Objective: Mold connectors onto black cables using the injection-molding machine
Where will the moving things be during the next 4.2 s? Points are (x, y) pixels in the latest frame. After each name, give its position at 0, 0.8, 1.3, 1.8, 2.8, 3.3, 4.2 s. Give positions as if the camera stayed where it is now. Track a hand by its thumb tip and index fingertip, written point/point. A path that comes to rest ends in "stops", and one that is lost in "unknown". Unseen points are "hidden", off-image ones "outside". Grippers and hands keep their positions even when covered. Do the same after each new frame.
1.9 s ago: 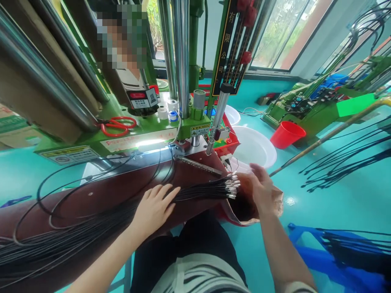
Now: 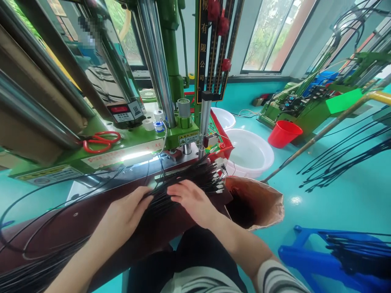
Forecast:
large bundle of black cables: (150, 202) (111, 233) stops
small bunch of black cables with metal plugs: hidden (191, 208) (181, 224) (181, 245) (188, 227) (156, 208) (182, 204)
metal connector holder bar: (177, 171) (177, 171) (177, 171) (177, 171) (177, 171) (177, 171) (183, 180)
left hand: (152, 197)/(153, 194) (196, 214)/(199, 222) (187, 233)/(186, 221) (101, 286)/outside (191, 207)/(196, 213) (166, 202)/(165, 207) (191, 204)/(189, 210)
right hand: (185, 197)/(182, 180) (186, 194)/(175, 186) (177, 203)/(182, 207) (189, 198)/(191, 201) (172, 208)/(155, 201) (195, 172)/(194, 170) (193, 195)/(189, 187)

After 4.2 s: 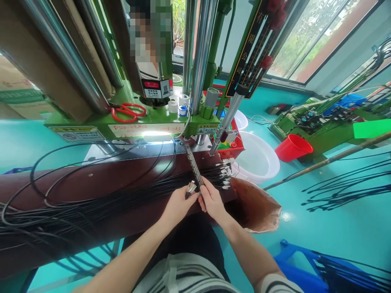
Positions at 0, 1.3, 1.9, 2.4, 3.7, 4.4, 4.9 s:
small bunch of black cables with metal plugs: (190, 190) (182, 187) (182, 187) (180, 188) (181, 194) stops
metal connector holder bar: (195, 168) (193, 172) (190, 172) (186, 175) (183, 177) (181, 178) (179, 180)
left hand: (199, 193)/(195, 198) (188, 186)/(184, 189) (189, 188)/(186, 193) (187, 188)/(185, 193) (170, 180)/(170, 184) (178, 184)/(171, 193) (177, 184)/(170, 194)
right hand: (202, 185)/(198, 177) (203, 186)/(199, 177) (201, 188)/(196, 178) (198, 191)/(194, 180) (198, 192)/(192, 183) (198, 192)/(191, 183) (196, 195)/(190, 185)

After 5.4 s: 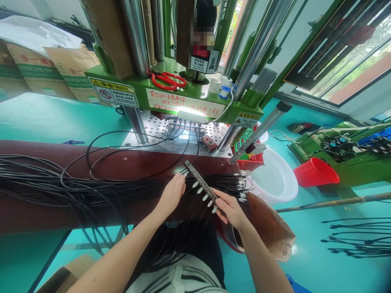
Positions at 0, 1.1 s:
small bunch of black cables with metal plugs: (197, 194) (209, 181)
metal connector holder bar: (201, 181) (214, 174)
right hand: (217, 199)/(209, 188) (222, 188)/(219, 183)

